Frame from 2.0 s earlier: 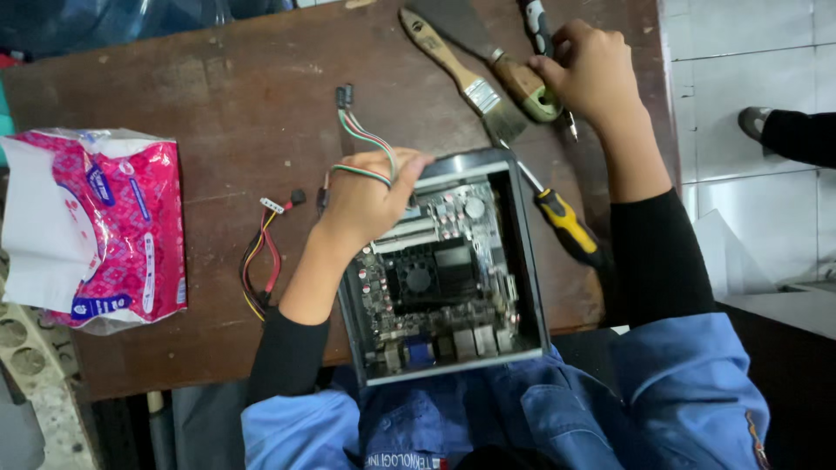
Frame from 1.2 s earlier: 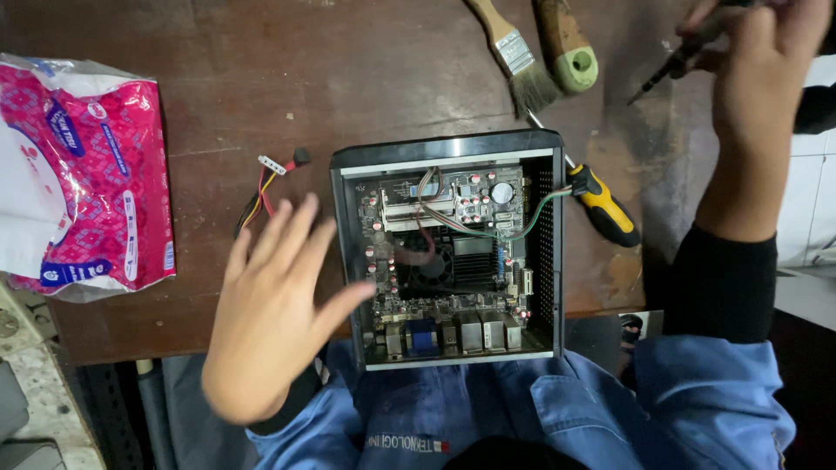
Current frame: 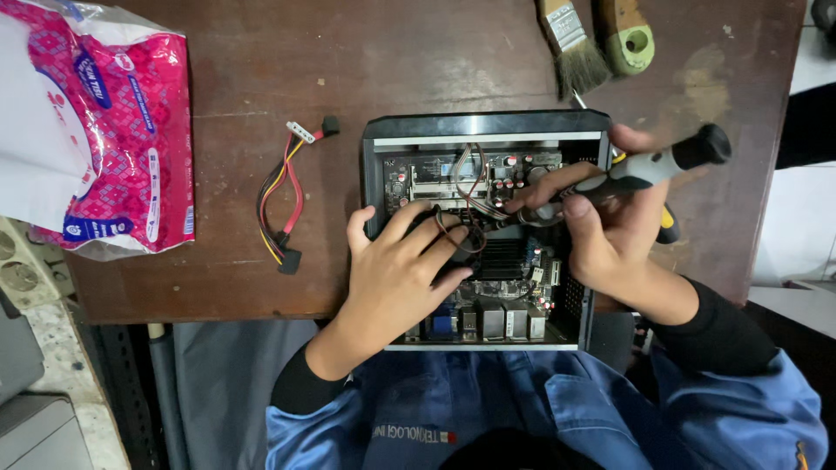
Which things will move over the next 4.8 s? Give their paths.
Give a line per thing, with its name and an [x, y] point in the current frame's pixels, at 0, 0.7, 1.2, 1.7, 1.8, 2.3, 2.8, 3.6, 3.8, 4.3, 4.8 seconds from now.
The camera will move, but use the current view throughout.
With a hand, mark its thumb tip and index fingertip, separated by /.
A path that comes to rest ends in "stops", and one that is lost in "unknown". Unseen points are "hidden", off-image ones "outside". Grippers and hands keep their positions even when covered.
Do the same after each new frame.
black and grey screwdriver: [614, 181] [504, 264] [562, 306] [544, 309] [543, 312] [548, 340] [518, 299] [565, 294] [542, 312] stops
left hand: [467, 266]/[460, 233] [471, 255]/[448, 250] [538, 294]/[581, 271] [533, 332]/[538, 274] [544, 332]/[533, 290] [559, 330]/[594, 313] [535, 299]/[509, 271] [543, 324]/[576, 264] [530, 318]/[556, 285] [560, 346]/[568, 252] [558, 317]/[521, 290]
right hand: [579, 201]/[612, 144] [481, 267]/[481, 241] [524, 287]/[507, 269] [527, 304]/[525, 261] [543, 324]/[518, 268] [536, 328]/[517, 310] [498, 286]/[532, 252] [523, 282]/[551, 225] [509, 308]/[523, 269] [511, 300]/[505, 272] [505, 285]/[528, 284]

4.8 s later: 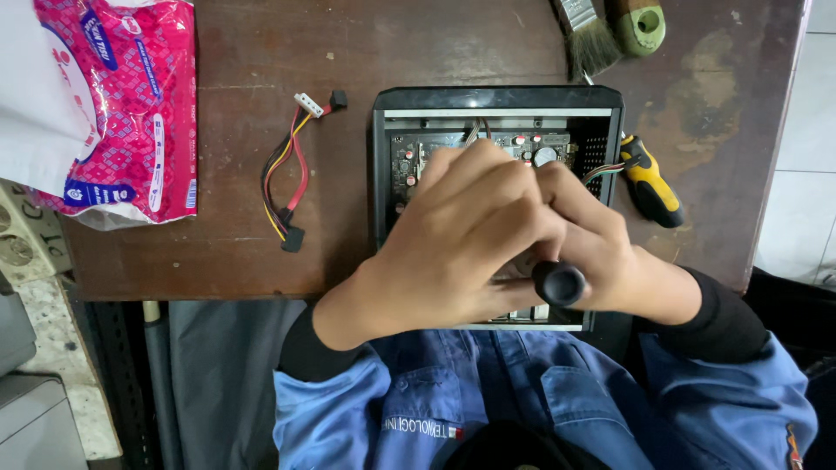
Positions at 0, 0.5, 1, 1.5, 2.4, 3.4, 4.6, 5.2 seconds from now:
black and grey screwdriver: [554, 279] [542, 276] [553, 256] [628, 213] [669, 215] [676, 204] [600, 204] [544, 198]
multicoloured case wire bundle: [475, 132] [475, 132] [475, 132] [475, 132] [475, 132] [475, 132] [475, 132] [400, 146]
left hand: [577, 271]/[539, 249] [561, 267]/[552, 251] [561, 267]/[565, 228] [499, 195]/[502, 193] [468, 189]/[468, 216] [467, 216]/[460, 228] [460, 249]/[460, 216] [351, 141]/[353, 139]
right hand: [517, 253]/[539, 255] [537, 280]/[516, 250] [523, 275]/[515, 226] [576, 224]/[597, 167] [615, 226]/[646, 168] [623, 219]/[652, 157] [560, 215]/[607, 172] [510, 216]/[529, 183]

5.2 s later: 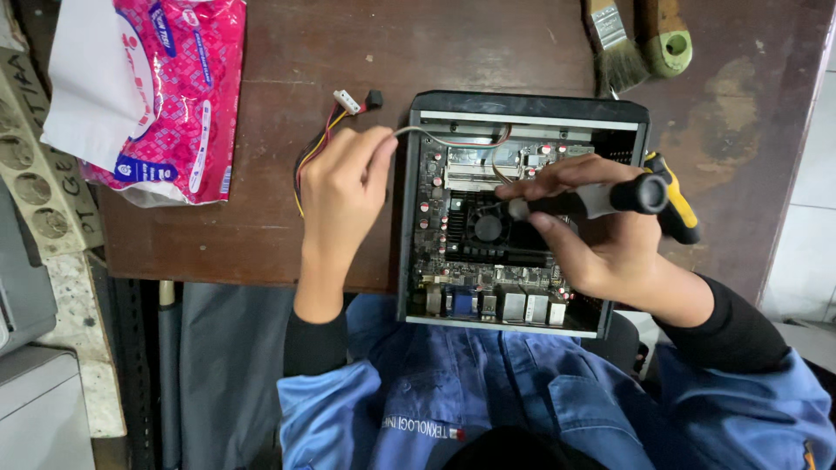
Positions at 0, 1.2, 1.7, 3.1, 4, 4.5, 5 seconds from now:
black and grey screwdriver: [575, 201] [579, 41] [536, 22] [557, 48] [666, 19] outside outside
scraper with green-tipped wooden handle: [665, 26] [665, 26] [665, 26] [665, 26] [677, 38] outside outside
multicoloured case wire bundle: [444, 142] [492, 96] [497, 80] [501, 66] [511, 52] [529, 36] [507, 44]
left hand: [390, 139]/[391, 137] [465, 45]/[480, 49] [509, 71]/[493, 69] [501, 56]/[500, 60] [508, 38]/outside [545, 3]/[536, 6] [509, 9]/outside
right hand: [539, 217]/[563, 185] [601, 57]/[579, 28] [515, 42]/[553, 45] [531, 67]/[561, 73] outside outside [664, 18]/outside

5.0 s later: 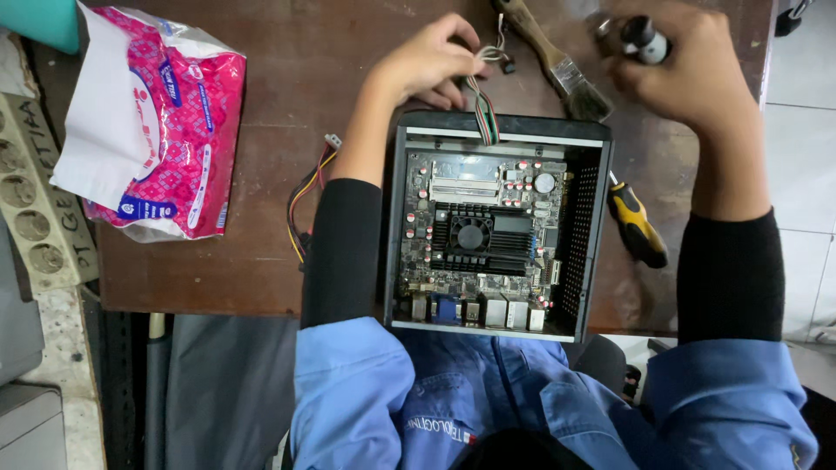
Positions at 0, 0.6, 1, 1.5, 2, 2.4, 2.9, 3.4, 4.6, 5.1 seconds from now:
black and grey screwdriver: [650, 47] [568, 122] [536, 109] [764, 178] [555, 234] [515, 229] [510, 222] [499, 234] [486, 293] [466, 289]
scraper with green-tipped wooden handle: [606, 29] [522, 129] [491, 113] [495, 117] stops
multicoloured case wire bundle: [478, 94] [464, 141] stops
left hand: [479, 64]/[475, 48] [415, 116]/[444, 85] [402, 108]/[410, 88] [410, 160]/[415, 134] [410, 279]/[429, 270] [409, 282]/[438, 260] [412, 281]/[443, 255] [410, 280]/[440, 257] [465, 301]/[500, 258] [484, 307]/[458, 270]
right hand: [612, 73]/[602, 21] [556, 143]/[531, 131] [511, 133]/[490, 93] [821, 167]/[767, 133] [514, 255]/[537, 229] [482, 248]/[493, 217] [473, 245]/[485, 214] [455, 253]/[466, 227] [513, 274]/[458, 269] [461, 291]/[459, 269]

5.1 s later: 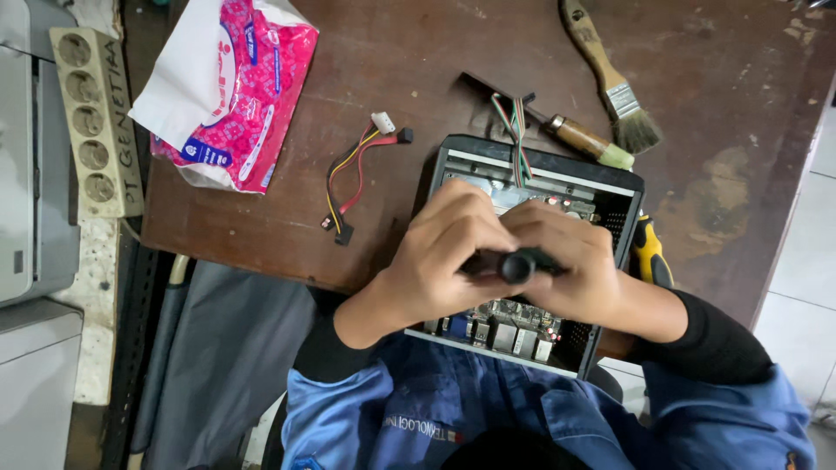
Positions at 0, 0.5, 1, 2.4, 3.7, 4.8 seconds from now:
black and grey screwdriver: [512, 266] [520, 278] [503, 288] [525, 272] [504, 255] [496, 271]
left hand: [532, 281]/[510, 245] [528, 285]/[525, 259] [494, 291]/[539, 271] [531, 292]/[529, 251] [535, 270]/[519, 244] [547, 286]/[517, 247]
right hand: [506, 268]/[504, 250] [495, 286]/[505, 251] [517, 277]/[510, 270] [496, 284]/[488, 249] [487, 264]/[496, 237] [492, 278]/[484, 257]

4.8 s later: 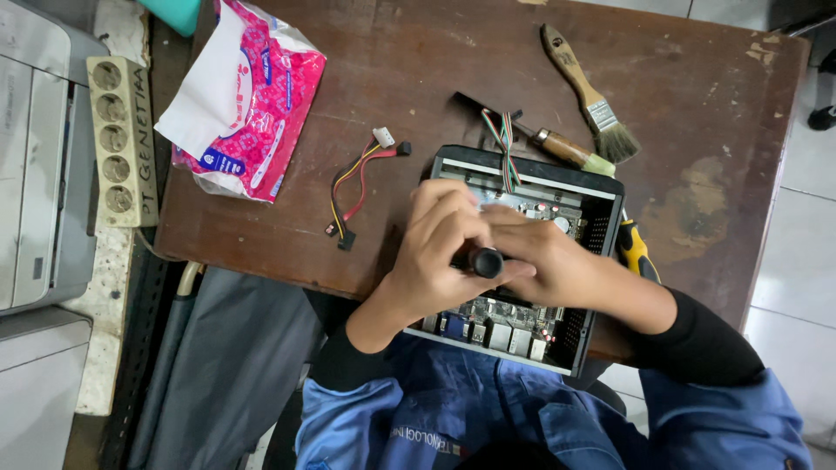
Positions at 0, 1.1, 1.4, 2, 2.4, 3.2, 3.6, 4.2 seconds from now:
black and grey screwdriver: [485, 262] [485, 267] [480, 262] [508, 255] [495, 264] [506, 259] [496, 263] [494, 266]
left hand: [530, 272]/[501, 237] [511, 276]/[513, 255] [533, 263]/[484, 250] [522, 261]/[518, 227] [494, 277]/[519, 243] [498, 273]/[517, 239] [524, 270]/[489, 251] [516, 272]/[493, 250]
right hand: [482, 271]/[474, 253] [493, 264]/[484, 266] [483, 268]/[476, 245] [483, 252]/[500, 237] [487, 263]/[492, 256] [504, 254]/[491, 259] [475, 280]/[479, 247] [478, 276]/[473, 248]

